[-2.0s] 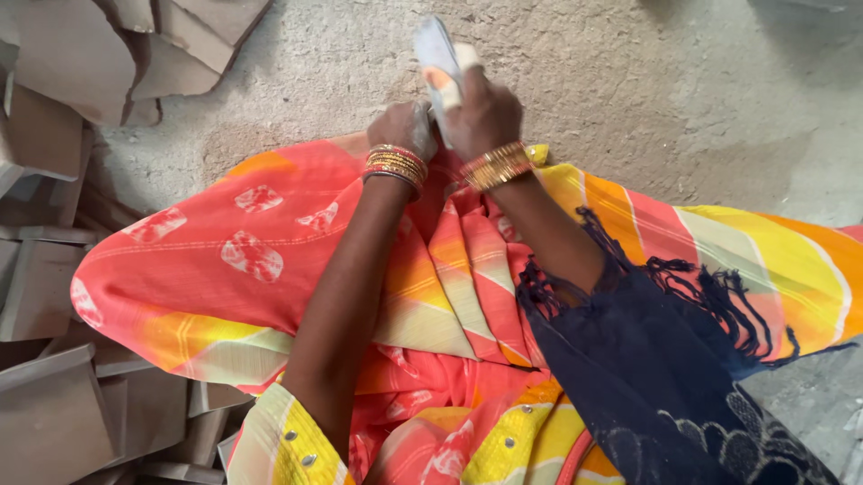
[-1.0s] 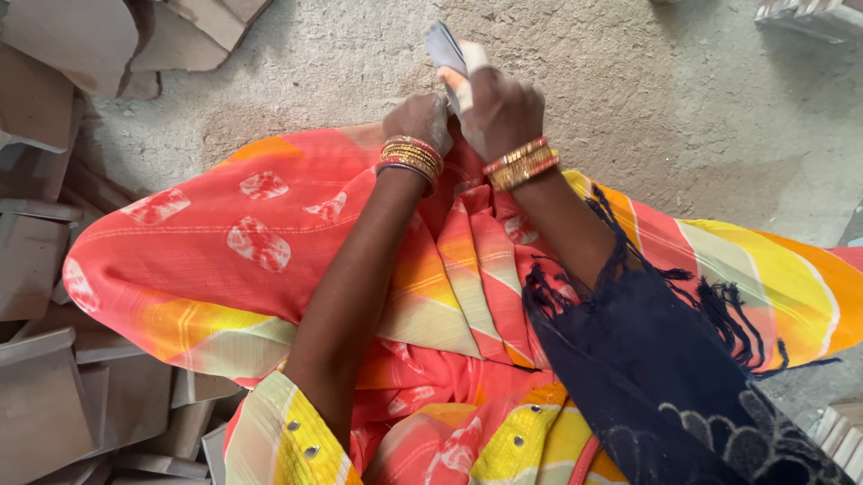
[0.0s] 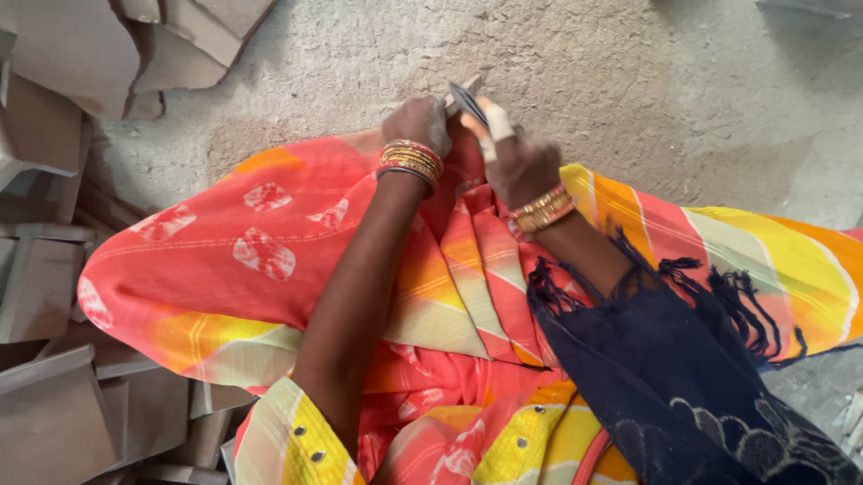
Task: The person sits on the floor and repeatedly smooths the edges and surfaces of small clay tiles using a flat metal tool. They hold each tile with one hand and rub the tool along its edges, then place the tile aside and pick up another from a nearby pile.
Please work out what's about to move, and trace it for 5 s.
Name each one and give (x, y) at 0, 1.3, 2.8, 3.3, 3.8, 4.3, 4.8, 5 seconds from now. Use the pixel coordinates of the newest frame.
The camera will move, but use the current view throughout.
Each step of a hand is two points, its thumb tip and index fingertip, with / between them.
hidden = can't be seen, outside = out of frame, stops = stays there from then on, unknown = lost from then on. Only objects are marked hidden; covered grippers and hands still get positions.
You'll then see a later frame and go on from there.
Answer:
flat grey smoothing tool: (472, 110) (482, 99) (450, 82) (455, 66) (478, 93) (475, 108) (451, 60) (457, 115)
small brown arch-shaped clay tile: (461, 97) (458, 95) (434, 101) (432, 103) (442, 93) (447, 92) (436, 98) (461, 82)
left hand: (435, 123)/(437, 119) (430, 115)/(430, 118) (453, 105)/(441, 97) (454, 108)/(446, 103) (455, 94)/(450, 85) (460, 93)/(456, 84) (459, 102)/(448, 94) (460, 95)/(458, 82)
right hand: (474, 116)/(486, 90) (499, 143)/(493, 126) (487, 99)/(476, 72) (479, 109)/(463, 52) (483, 105)/(511, 77) (479, 114)/(494, 87) (461, 92)/(479, 63) (460, 117)/(479, 95)

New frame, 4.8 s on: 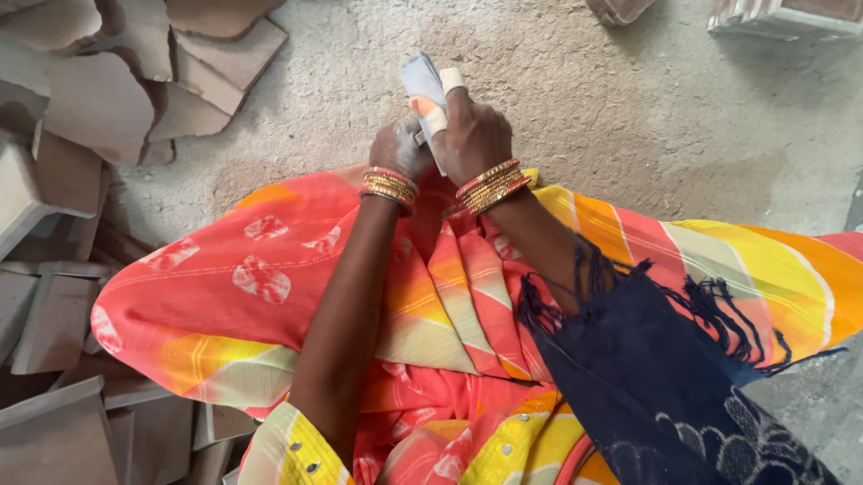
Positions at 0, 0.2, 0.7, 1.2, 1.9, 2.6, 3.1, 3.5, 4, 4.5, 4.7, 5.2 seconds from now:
flat grey smoothing tool: (426, 102) (434, 151) (447, 112) (437, 103) (454, 104) (455, 105) (417, 120) (449, 98) (442, 83) (480, 54) (455, 64) (450, 94)
small brown arch-shaped clay tile: (419, 136) (442, 121) (431, 129) (429, 139) (435, 130) (436, 130) (393, 146) (409, 127) (431, 104) (457, 70) (443, 86) (434, 117)
left hand: (440, 138)/(430, 132) (440, 132)/(439, 121) (438, 129)/(436, 123) (442, 141)/(436, 136) (433, 142)/(437, 124) (437, 136)/(437, 126) (412, 151)/(397, 149) (396, 147)/(383, 145) (432, 124)/(429, 115) (449, 95)/(443, 91) (457, 98)/(450, 86) (431, 142)/(431, 115)
right hand: (438, 130)/(451, 104) (437, 153)/(453, 132) (459, 121)/(472, 102) (454, 106)/(467, 90) (474, 141)/(450, 93) (463, 129)/(459, 105) (446, 164)/(440, 152) (460, 127)/(455, 113) (462, 116)/(459, 118) (488, 77)/(491, 54) (477, 107)/(475, 81) (477, 137)/(466, 96)

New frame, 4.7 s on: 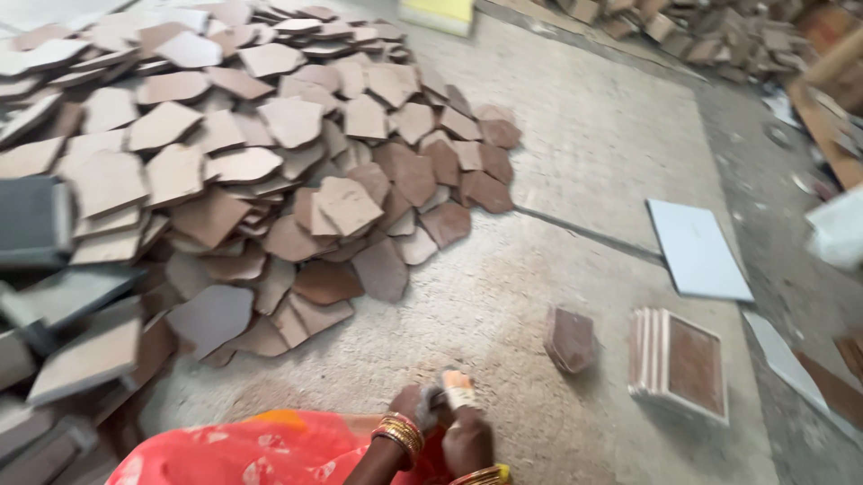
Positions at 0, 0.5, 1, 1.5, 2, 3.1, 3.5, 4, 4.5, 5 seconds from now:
flat grey smoothing tool: (449, 383) (442, 404) (448, 405) (457, 395) (458, 411) (463, 420) (445, 397) (465, 405) (463, 400) (456, 422)
small brown arch-shaped clay tile: (436, 396) (420, 419) (422, 424) (428, 416) (429, 419) (425, 409) (420, 412) (431, 410) (437, 414) (439, 407)
left hand: (445, 409)/(441, 398) (412, 441)/(418, 417) (412, 445)/(422, 415) (415, 443)/(425, 413) (420, 433)/(432, 414) (406, 429)/(420, 410) (412, 431)/(422, 408) (416, 423)/(427, 410) (423, 437)/(433, 413) (416, 438)/(429, 407)
right hand: (460, 421)/(461, 400) (456, 446)/(455, 409) (467, 429)/(450, 388) (465, 427)/(456, 387) (458, 420)/(475, 414) (463, 428)/(479, 426) (440, 395)/(461, 388) (473, 440)/(471, 397) (477, 416)/(467, 382) (456, 481)/(463, 442)

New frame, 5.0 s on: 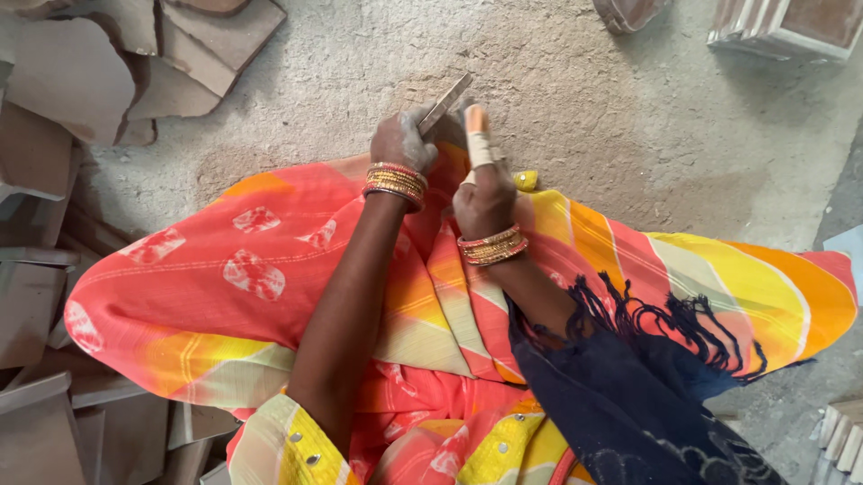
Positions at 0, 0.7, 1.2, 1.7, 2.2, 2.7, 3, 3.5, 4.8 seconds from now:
flat grey smoothing tool: (467, 119) (459, 103) (424, 121) (497, 92) (468, 74) (498, 116) (488, 64) (468, 122) (477, 105)
small brown arch-shaped clay tile: (445, 104) (438, 126) (450, 99) (449, 105) (447, 117) (442, 104) (445, 111) (434, 122) (425, 105)
left hand: (425, 144)/(432, 107) (435, 152)/(437, 117) (436, 135)/(419, 124) (431, 144)/(438, 106) (432, 138)/(447, 114) (422, 137)/(430, 109) (423, 145)/(434, 113) (426, 145)/(433, 122) (426, 115)/(418, 100)
right hand: (475, 180)/(478, 140) (475, 157)/(467, 121) (456, 151)/(448, 136) (489, 108)/(494, 90) (472, 97)/(491, 86) (494, 127)/(506, 119) (488, 78)/(504, 71) (470, 129)/(481, 122) (488, 116)/(485, 97)

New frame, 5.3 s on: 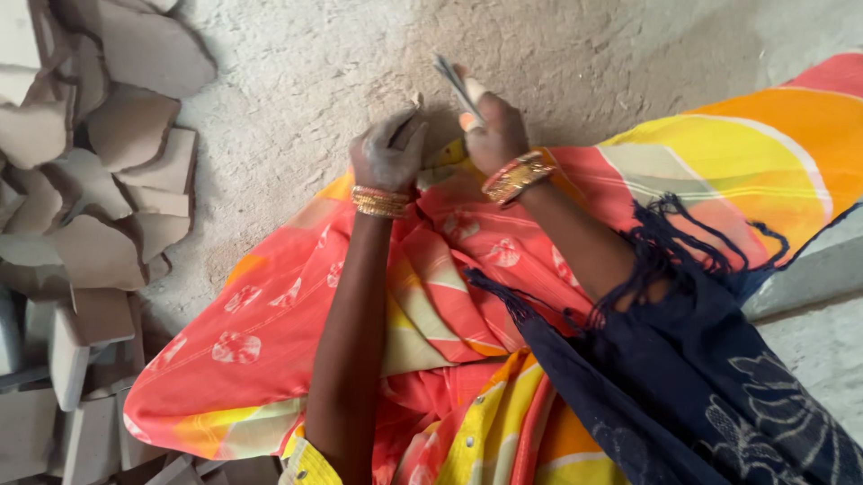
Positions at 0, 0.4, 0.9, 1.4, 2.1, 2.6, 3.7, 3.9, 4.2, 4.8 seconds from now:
flat grey smoothing tool: (458, 90) (391, 127) (400, 110) (407, 109) (420, 113) (423, 114) (381, 105) (386, 104) (400, 103) (387, 139)
small brown arch-shaped clay tile: (406, 124) (390, 158) (400, 155) (405, 156) (412, 144) (407, 138) (379, 141) (384, 141) (401, 140) (416, 120)
left hand: (422, 126)/(410, 114) (408, 146)/(407, 142) (416, 152)/(412, 156) (424, 153)/(420, 155) (431, 140)/(424, 147) (424, 136)/(422, 131) (398, 141)/(399, 141) (404, 141)/(401, 143) (411, 140)/(407, 126) (398, 156)/(387, 170)
right hand: (470, 113)/(464, 76) (431, 163)/(406, 122) (447, 134)/(416, 86) (437, 128)/(418, 87) (442, 140)/(428, 98) (455, 150)/(440, 116) (423, 144)/(392, 96) (428, 148)/(396, 92) (440, 148)/(424, 106) (427, 173)/(396, 132)

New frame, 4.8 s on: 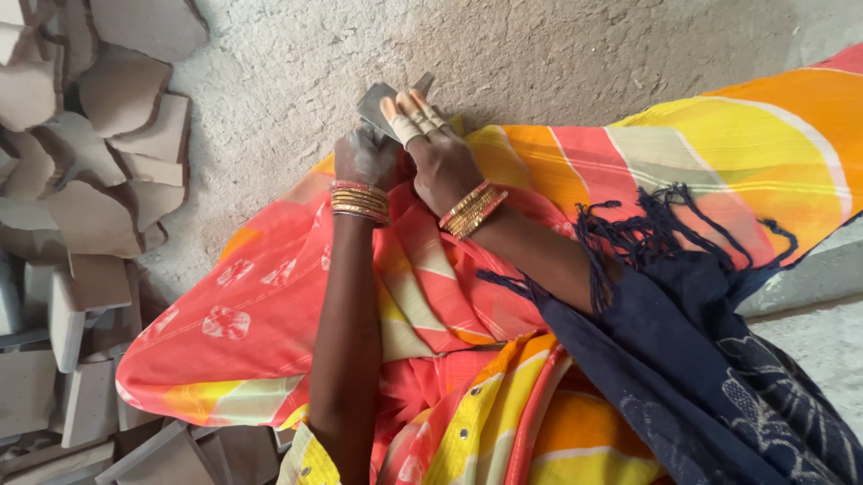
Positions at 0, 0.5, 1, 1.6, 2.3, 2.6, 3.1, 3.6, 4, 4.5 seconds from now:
flat grey smoothing tool: (382, 110) (422, 90) (413, 58) (414, 63) (417, 112) (426, 42) (426, 67) (437, 45) (451, 52) (436, 59)
small brown arch-shaped clay tile: (415, 92) (398, 128) (396, 95) (398, 108) (391, 94) (373, 94) (413, 114) (376, 90) (291, 76) (344, 48)
left hand: (396, 129)/(384, 144) (408, 130)/(399, 125) (398, 112)/(387, 90) (411, 114)/(399, 98) (397, 106)/(389, 91) (381, 104)/(381, 93) (420, 123)/(416, 104) (373, 80)/(372, 65) (308, 94)/(301, 89) (367, 89)/(365, 93)
right hand: (423, 149)/(391, 104) (444, 124)/(420, 83) (444, 96)/(437, 72) (434, 111)/(404, 63) (441, 148)/(430, 111) (461, 92)/(449, 46) (449, 104)/(410, 54) (467, 91)/(457, 70) (477, 86)/(462, 51) (464, 84)/(442, 50)

